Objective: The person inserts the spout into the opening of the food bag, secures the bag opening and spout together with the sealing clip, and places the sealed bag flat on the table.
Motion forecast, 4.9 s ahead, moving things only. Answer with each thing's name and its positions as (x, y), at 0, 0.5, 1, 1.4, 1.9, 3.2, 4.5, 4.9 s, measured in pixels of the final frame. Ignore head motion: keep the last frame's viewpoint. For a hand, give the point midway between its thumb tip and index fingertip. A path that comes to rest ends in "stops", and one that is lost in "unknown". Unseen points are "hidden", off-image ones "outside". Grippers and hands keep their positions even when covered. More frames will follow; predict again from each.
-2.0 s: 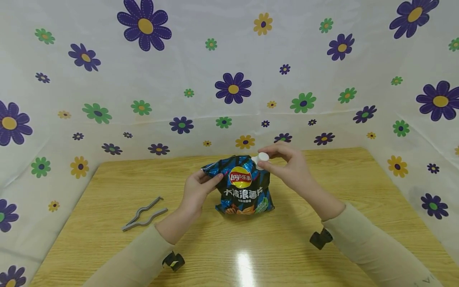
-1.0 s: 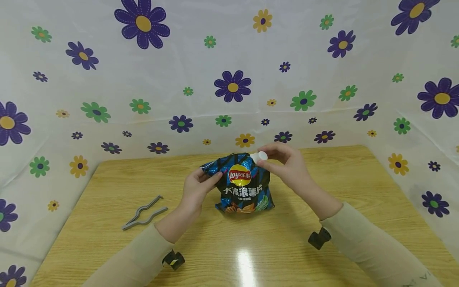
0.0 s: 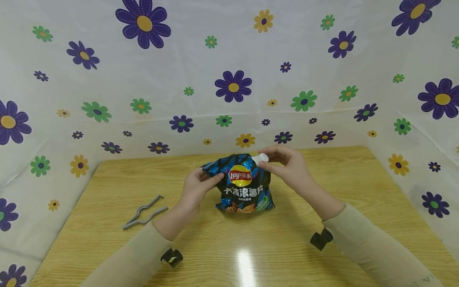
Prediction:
left hand: (214, 171) (213, 170) (219, 154) (217, 160) (214, 160) (178, 166) (143, 189) (139, 195)

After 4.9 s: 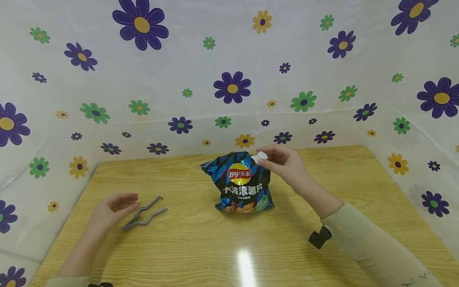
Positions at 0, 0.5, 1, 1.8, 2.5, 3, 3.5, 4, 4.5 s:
gray sealing clip: (145, 215) (145, 215) (145, 219) (144, 218) (146, 215) (149, 213) (149, 215) (153, 214) (158, 208)
left hand: (138, 196) (138, 204) (142, 210) (142, 212) (139, 208) (142, 209) (143, 215) (145, 214) (151, 206)

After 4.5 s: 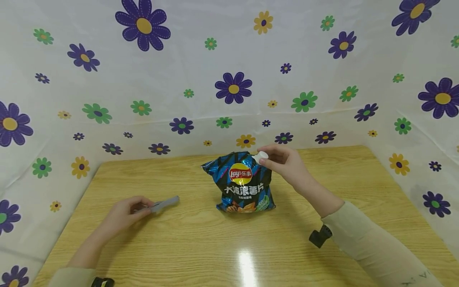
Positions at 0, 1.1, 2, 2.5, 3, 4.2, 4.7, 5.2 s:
gray sealing clip: (157, 207) (165, 170) (186, 154) (204, 151) (218, 154) (236, 156) (239, 156) (243, 156)
left hand: (151, 205) (157, 172) (178, 157) (193, 155) (206, 155) (223, 156) (228, 152) (231, 148)

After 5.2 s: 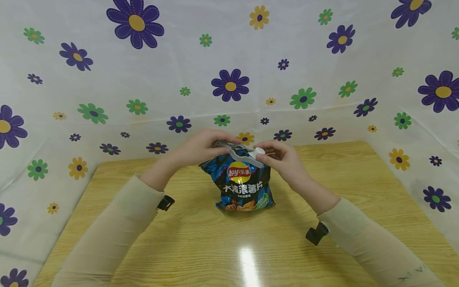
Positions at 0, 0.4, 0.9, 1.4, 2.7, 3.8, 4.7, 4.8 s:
gray sealing clip: (241, 155) (244, 156) (250, 159) stops
left hand: (228, 147) (232, 148) (238, 151) (240, 154) (240, 154) (239, 154) stops
right hand: (249, 151) (249, 151) (249, 152) (248, 152) (248, 153) (247, 155) (253, 166) (254, 166)

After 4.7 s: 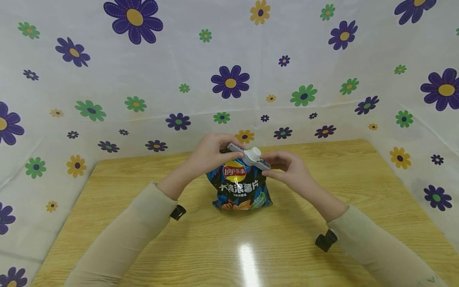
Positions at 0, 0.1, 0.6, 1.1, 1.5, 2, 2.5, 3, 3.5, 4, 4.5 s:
left hand: (236, 152) (236, 151) (236, 152) (235, 152) (235, 155) (234, 156) (232, 153) (225, 152) (209, 155) (204, 163) (206, 166)

